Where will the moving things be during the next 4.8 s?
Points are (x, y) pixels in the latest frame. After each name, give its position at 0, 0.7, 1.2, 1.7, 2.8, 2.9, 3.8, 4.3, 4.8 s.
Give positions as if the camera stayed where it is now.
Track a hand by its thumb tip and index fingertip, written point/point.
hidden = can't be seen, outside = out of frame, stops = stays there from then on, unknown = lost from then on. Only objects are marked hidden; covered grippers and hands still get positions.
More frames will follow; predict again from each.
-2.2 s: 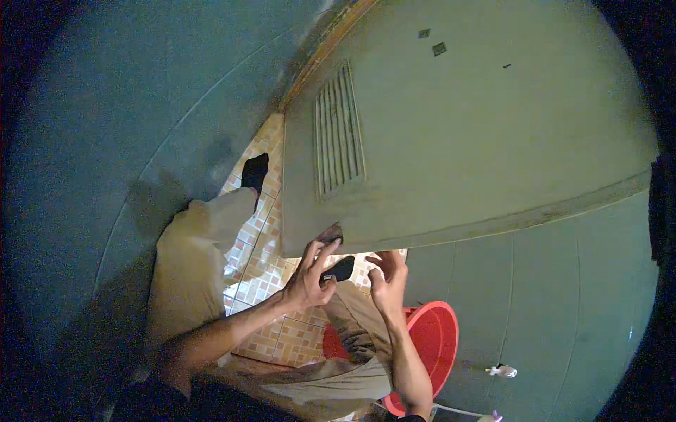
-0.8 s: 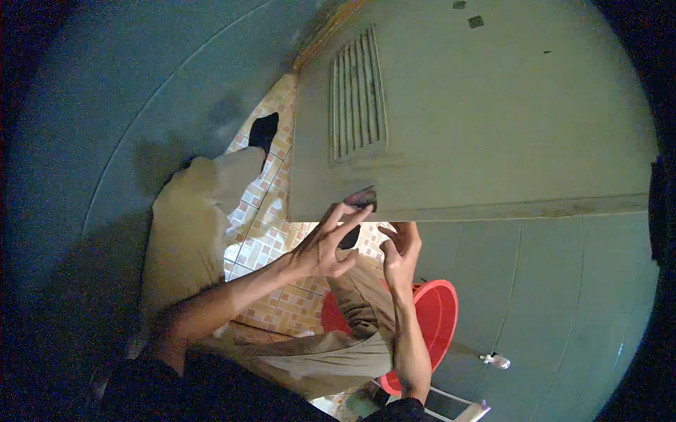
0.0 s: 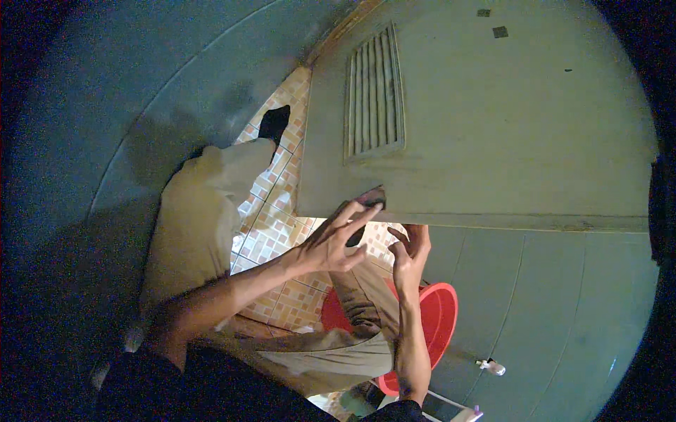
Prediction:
small dark sandpaper piece: (372, 198) (378, 201) (370, 202) (365, 200) (358, 192) (378, 193) (377, 192) (350, 189) (389, 199)
left hand: (363, 249)/(380, 204) (368, 253)/(384, 207) (368, 255)/(380, 209) (358, 251)/(373, 207) (365, 245)/(366, 198) (377, 253)/(383, 201) (371, 248)/(384, 198) (351, 237)/(359, 195) (375, 252)/(397, 207)

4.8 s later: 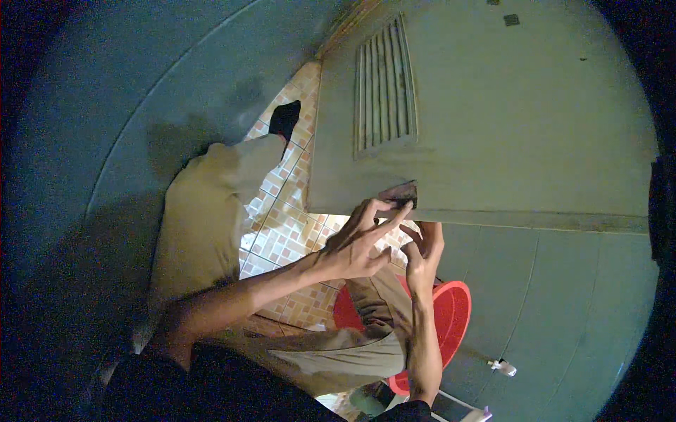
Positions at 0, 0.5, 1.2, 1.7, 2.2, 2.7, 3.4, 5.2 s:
small dark sandpaper piece: (400, 194) (372, 197) (380, 196) (396, 195) (371, 198) (392, 195) (369, 196) (367, 196)
left hand: (386, 250)/(409, 203) (363, 243)/(382, 202) (367, 244)/(391, 202) (385, 254)/(405, 202) (360, 242)/(380, 204) (379, 253)/(402, 204) (363, 247)/(382, 201) (360, 256)/(373, 206)

